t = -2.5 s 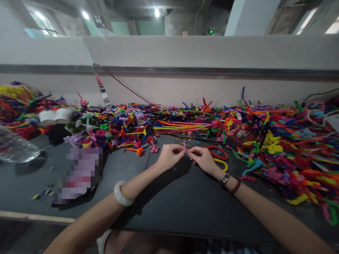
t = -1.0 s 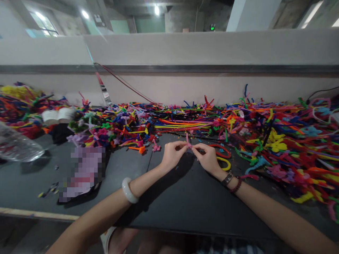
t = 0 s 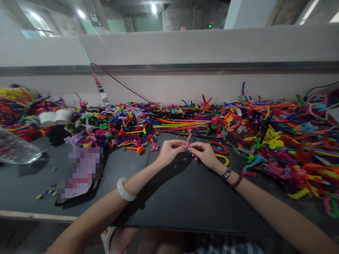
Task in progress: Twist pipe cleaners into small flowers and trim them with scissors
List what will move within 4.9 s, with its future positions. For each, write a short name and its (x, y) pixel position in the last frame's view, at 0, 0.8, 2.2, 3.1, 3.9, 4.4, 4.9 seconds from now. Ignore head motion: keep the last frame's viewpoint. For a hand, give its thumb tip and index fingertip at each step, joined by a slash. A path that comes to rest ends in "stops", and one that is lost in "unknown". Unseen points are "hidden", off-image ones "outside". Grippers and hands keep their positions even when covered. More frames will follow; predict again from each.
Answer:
left hand: (187, 147)/(188, 144) (185, 148)/(188, 147) (180, 137)/(186, 144) (186, 147)/(186, 148) (186, 147)/(187, 149) (185, 144)/(185, 147) (185, 143)/(186, 147)

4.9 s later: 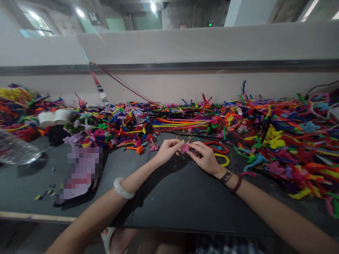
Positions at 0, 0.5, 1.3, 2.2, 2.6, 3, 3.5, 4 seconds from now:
left hand: (185, 143)/(186, 147) (185, 145)/(187, 144) (187, 149)/(186, 148) stops
right hand: (189, 152)/(186, 145) (190, 151)/(187, 145) (191, 150)/(187, 145) (191, 150)/(190, 152) (191, 149)/(191, 151) (192, 148)/(191, 150) (190, 149)/(189, 151) (189, 150)/(189, 153)

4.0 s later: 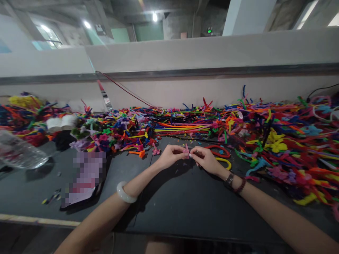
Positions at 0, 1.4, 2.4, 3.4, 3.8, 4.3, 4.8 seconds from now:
left hand: (189, 155)/(190, 154) (189, 154)/(189, 153) (189, 156)/(190, 155) (190, 156)/(190, 156) (190, 160)/(190, 160) (191, 160)/(190, 162) (190, 155)/(190, 154)

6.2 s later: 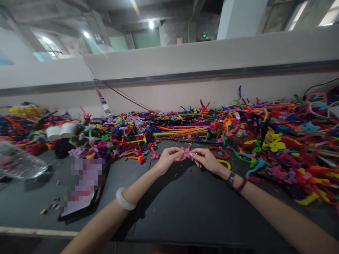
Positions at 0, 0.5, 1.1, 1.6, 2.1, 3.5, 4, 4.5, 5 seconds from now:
pink pipe cleaner flower: (187, 152) (187, 153) (187, 153) (186, 154) (187, 154) (187, 153) (187, 152) (186, 158) (186, 159)
left hand: (184, 152)/(185, 152) (186, 154)/(188, 153) (188, 154)/(189, 154) (186, 151)/(189, 154) (186, 150)/(189, 154) (188, 153)/(190, 153) (189, 154)/(190, 154) (187, 161)/(188, 163) (188, 162)/(189, 164)
right hand: (190, 154)/(189, 158) (189, 155)/(188, 158) (189, 156)/(189, 159) (190, 156)/(190, 160) (190, 156)/(190, 160) (190, 156)/(190, 159) (190, 155)/(189, 157) (188, 162)/(189, 165) (189, 163)/(188, 166)

